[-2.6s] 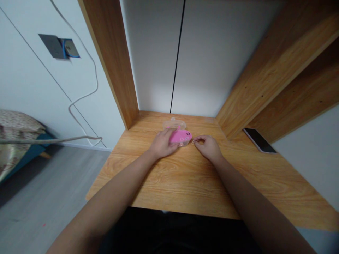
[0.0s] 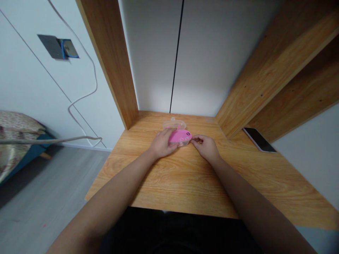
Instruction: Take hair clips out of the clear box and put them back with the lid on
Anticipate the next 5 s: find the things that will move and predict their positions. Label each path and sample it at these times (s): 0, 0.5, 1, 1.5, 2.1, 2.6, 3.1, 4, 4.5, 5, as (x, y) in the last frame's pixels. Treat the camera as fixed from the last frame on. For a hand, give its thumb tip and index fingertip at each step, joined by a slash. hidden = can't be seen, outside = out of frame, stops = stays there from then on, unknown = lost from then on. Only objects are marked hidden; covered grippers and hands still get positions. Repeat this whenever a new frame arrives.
left hand: (181, 145)/(179, 129) (181, 144)/(179, 129) (181, 144)/(179, 129) (181, 145)/(179, 130) (181, 144)/(179, 129) (182, 145)/(179, 129) (182, 147)/(180, 131) (182, 150)/(183, 133) (182, 151)/(186, 138) (183, 152)/(187, 140)
right hand: (193, 141)/(190, 140) (192, 142)/(190, 140) (193, 142)/(190, 140) (193, 142)/(190, 140) (193, 142)/(191, 138) (195, 137)/(194, 134) (196, 136)/(196, 135) (192, 139)/(190, 138) stops

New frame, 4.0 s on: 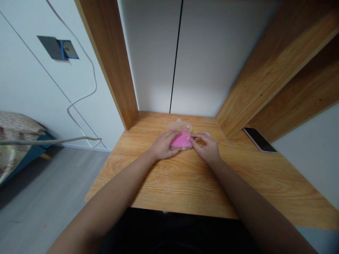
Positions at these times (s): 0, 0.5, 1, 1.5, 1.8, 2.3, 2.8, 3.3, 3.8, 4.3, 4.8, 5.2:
left hand: (182, 150)/(183, 133) (182, 151)/(186, 138) (182, 152)/(187, 141) (182, 152)/(185, 141) (182, 152)/(185, 141) (183, 152)/(185, 141) (182, 152)/(185, 141) (182, 152)/(184, 138) stops
right hand: (191, 139)/(190, 138) (191, 139)/(190, 137) (191, 139)/(190, 138) (192, 139)/(189, 137) (193, 141)/(187, 141) (193, 141)/(187, 141) (194, 140)/(188, 138) (192, 142)/(186, 138) stops

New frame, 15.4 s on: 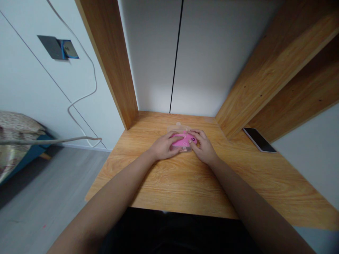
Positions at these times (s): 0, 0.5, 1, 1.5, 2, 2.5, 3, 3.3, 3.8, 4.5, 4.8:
left hand: (181, 150)/(184, 137) (183, 151)/(185, 137) (183, 151)/(185, 131) (183, 150)/(183, 128) (182, 151)/(181, 126) (184, 150)/(181, 125) (184, 149)/(180, 125) (184, 149)/(180, 124) (184, 149)/(179, 123) (182, 148)/(177, 122) (182, 147)/(175, 122)
right hand: (190, 141)/(187, 132) (184, 148)/(187, 130) (183, 149)/(187, 130) (184, 149)/(189, 128) (186, 148)/(195, 126) (186, 147)/(195, 126) (186, 146)/(197, 124) (187, 146)/(197, 124) (186, 146)/(198, 123) (186, 146)/(194, 125) (186, 146)/(195, 125)

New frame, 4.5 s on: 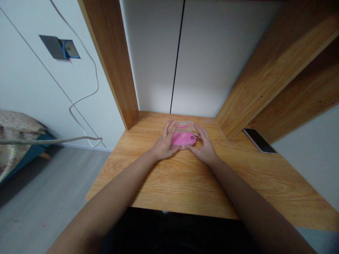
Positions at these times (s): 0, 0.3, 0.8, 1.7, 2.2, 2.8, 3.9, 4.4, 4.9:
left hand: (183, 148)/(177, 122) (183, 148)/(176, 122) (182, 148)/(178, 123) (181, 147)/(183, 132) stops
right hand: (186, 147)/(195, 125) (187, 146)/(196, 125) (187, 146)/(192, 129) (189, 144)/(189, 134) (189, 143)/(189, 134) (187, 146)/(185, 133) stops

